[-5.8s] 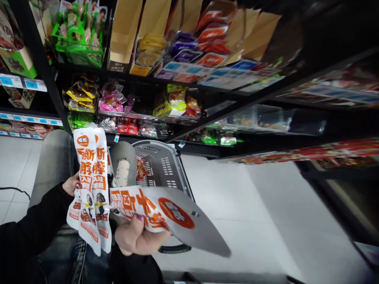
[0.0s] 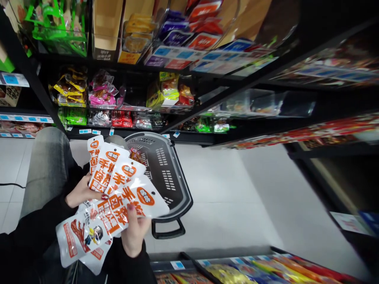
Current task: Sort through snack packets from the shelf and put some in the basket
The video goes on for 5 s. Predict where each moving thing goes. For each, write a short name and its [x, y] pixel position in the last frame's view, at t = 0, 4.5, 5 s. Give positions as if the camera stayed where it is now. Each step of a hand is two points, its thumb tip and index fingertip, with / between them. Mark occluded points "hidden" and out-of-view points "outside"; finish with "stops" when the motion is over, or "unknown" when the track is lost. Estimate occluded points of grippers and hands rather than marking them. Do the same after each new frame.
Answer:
bunch of white and orange snack packets: [107, 201] hidden [81, 191]
right hand: [133, 199]/[123, 188] [135, 153]/[111, 155] [120, 151]/[125, 149]

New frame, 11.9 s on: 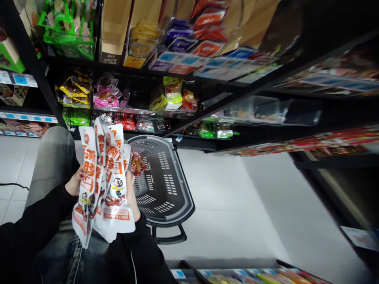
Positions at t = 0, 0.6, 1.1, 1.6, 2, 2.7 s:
bunch of white and orange snack packets: [104, 181] [104, 189] [109, 193] [111, 188] [113, 190] [114, 195]
left hand: [86, 175]/[91, 168] [103, 178]/[99, 177] [107, 173]/[111, 166] [108, 186]/[105, 157] [107, 193]/[107, 168] [114, 183]/[113, 170]
right hand: [110, 186]/[116, 175] [109, 180]/[113, 183] [132, 192]/[131, 182] [134, 176]/[132, 175] [128, 181]/[126, 179] unknown

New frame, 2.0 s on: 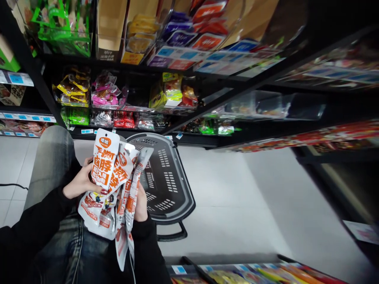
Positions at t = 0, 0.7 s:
left hand: [106, 192]/[106, 167] [112, 182]/[112, 168]

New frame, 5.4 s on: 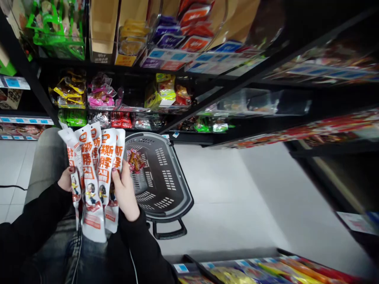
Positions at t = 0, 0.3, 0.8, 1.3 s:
bunch of white and orange snack packets: [96, 180] [104, 181] [109, 180] [104, 178]
right hand: [114, 169]/[118, 156] [101, 185]/[115, 154] [106, 190]/[112, 166] [109, 180]/[108, 162]

